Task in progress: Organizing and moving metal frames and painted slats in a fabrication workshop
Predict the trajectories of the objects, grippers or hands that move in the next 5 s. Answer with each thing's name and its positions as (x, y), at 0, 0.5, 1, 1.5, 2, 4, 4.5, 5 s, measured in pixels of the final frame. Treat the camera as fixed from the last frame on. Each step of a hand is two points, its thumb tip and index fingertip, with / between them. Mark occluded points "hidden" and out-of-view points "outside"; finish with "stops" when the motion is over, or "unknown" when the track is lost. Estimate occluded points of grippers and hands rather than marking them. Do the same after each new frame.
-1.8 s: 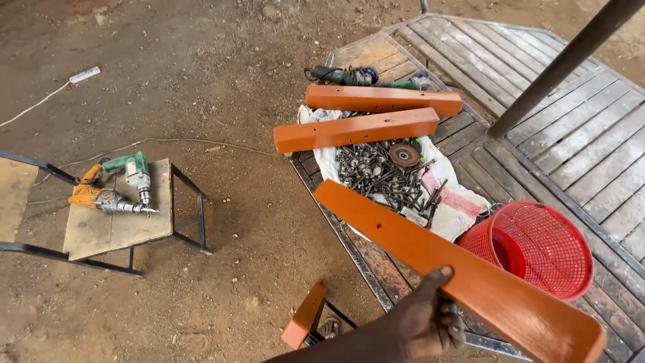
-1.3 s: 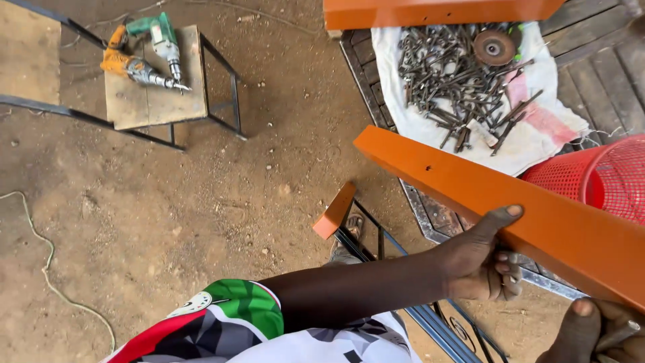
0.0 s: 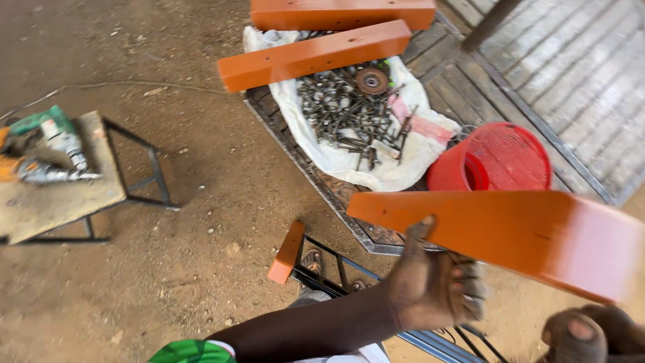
orange painted post with drilled holes: (494, 230) (502, 240) (509, 238) (472, 204) (439, 185) hidden hidden (366, 96)
long metal bolts: hidden outside outside (577, 288) (480, 277) hidden hidden hidden
left hand: (434, 219)/(449, 267) (451, 234)/(496, 281) (442, 255)/(423, 271) (494, 248)/(501, 164) (457, 225)/(461, 146) (229, 182)/(231, 191) (222, 171)/(226, 180) (258, 181)/(256, 192)
right hand: (583, 312)/(543, 348) (555, 310)/outside (590, 312)/outside (520, 265)/(587, 211) (444, 269)/(475, 237) unknown

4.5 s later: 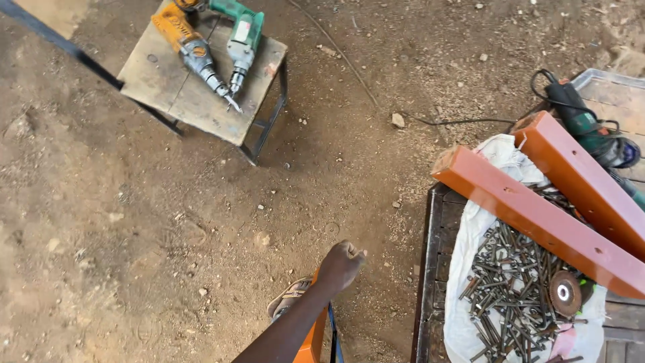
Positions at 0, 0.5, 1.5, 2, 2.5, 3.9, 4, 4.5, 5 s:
orange painted post with drilled holes: hidden (579, 347) (529, 294) stops
orange painted post with drilled holes: (590, 192) (590, 192) (590, 192) (591, 191) (623, 186) outside outside outside outside
left hand: (365, 256)/(357, 260) (371, 271)/(360, 277) (551, 162)/(545, 142) (571, 195)/(595, 163) (615, 201)/outside outside outside outside outside

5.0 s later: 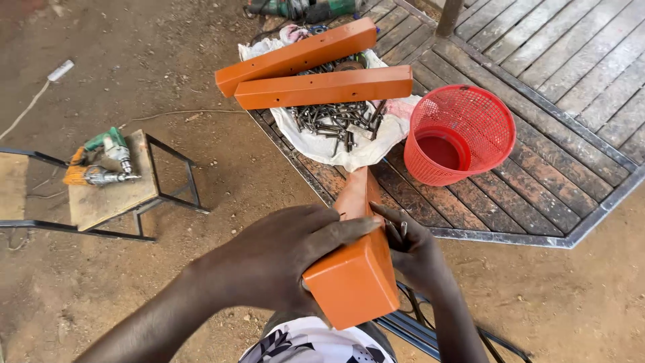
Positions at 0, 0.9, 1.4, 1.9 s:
orange painted post with drilled holes: (355, 252) (324, 157) (300, 127) (312, 129)
long metal bolts: (398, 232) (352, 165) (329, 143) hidden
left hand: (336, 311)/(377, 222) (283, 148)/(272, 78) (250, 52)/(253, 71) (224, 47)/(228, 71)
right hand: (372, 251)/(374, 209) (355, 177)/(356, 170) (327, 151)/(328, 151) (318, 108)/(321, 114)

